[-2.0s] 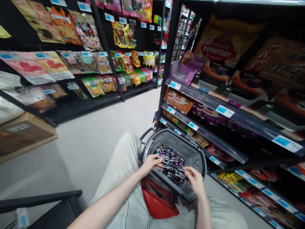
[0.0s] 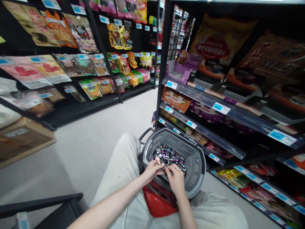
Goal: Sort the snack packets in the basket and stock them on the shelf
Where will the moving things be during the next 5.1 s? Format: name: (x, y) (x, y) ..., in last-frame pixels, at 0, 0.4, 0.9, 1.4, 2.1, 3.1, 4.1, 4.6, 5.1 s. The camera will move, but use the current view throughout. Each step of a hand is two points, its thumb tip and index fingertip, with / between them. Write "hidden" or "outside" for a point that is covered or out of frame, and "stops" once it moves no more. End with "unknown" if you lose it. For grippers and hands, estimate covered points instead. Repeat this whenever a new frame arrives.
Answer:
bunch of black stick packets: (163, 167) (162, 167) (160, 162) (158, 161) (153, 163) (158, 162) (172, 165) (176, 177) (168, 176)
left hand: (164, 164)/(165, 163) (164, 162)/(164, 160) (162, 160)/(163, 159) (156, 151)/(159, 152) (149, 148)/(152, 151) (156, 152)/(160, 150) (163, 164)/(164, 162) (164, 187)/(166, 186) (169, 184)/(170, 183)
right hand: (168, 168)/(166, 169) (166, 169)/(165, 169) (167, 166)/(164, 167) (158, 169)/(159, 169) (159, 175)/(157, 165) (169, 165)/(168, 164) (190, 162)/(187, 161) (191, 164)/(190, 166) (172, 169)/(173, 162)

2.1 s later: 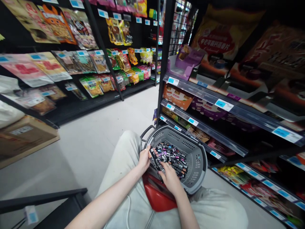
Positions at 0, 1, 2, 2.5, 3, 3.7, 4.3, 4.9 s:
bunch of black stick packets: (155, 160) (160, 159) (174, 162) (178, 174) (170, 173) (168, 176) (168, 175) (174, 175)
left hand: (151, 145)/(154, 149) (158, 150)/(162, 147) (165, 161)/(166, 159) (167, 183)/(168, 183) (171, 180)/(172, 180) (172, 182)/(170, 181) (172, 174)/(173, 175) (169, 192)/(170, 188)
right hand: (161, 171)/(159, 162) (171, 162)/(170, 161) (192, 159)/(189, 158) (192, 161)/(192, 163) (173, 166)/(175, 159) (179, 161)/(178, 160) (174, 163)/(176, 155) (186, 159)/(183, 160)

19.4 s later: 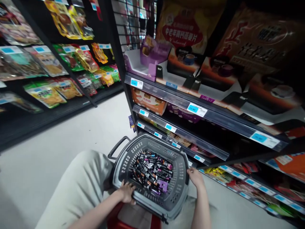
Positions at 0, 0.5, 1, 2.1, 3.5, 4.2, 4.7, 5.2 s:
pink stick packet: hidden hidden hidden (148, 195) (151, 190) (153, 187) (151, 184) (148, 195)
left hand: (135, 205)/(136, 188) (136, 203)/(137, 186) (135, 200)/(137, 186) (136, 193)/(143, 184) (140, 190)/(145, 184) (137, 190)/(143, 184) (134, 185)/(142, 177) (127, 208)/(138, 201)
right hand: (189, 169)/(188, 171) (204, 149)/(202, 148) unknown

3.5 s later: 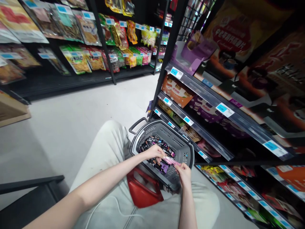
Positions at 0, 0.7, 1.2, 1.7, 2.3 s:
pink stick packet: (172, 162) (173, 160) (171, 157) (170, 164) (164, 157)
left hand: (165, 159)/(166, 157) (162, 158)/(164, 157) (158, 155)/(164, 151) (154, 168)/(161, 166) (161, 145)/(161, 143)
right hand: (175, 165)/(181, 171) (179, 164)/(183, 163) (182, 164)/(183, 159) (183, 165)/(183, 161) (167, 169)/(169, 162)

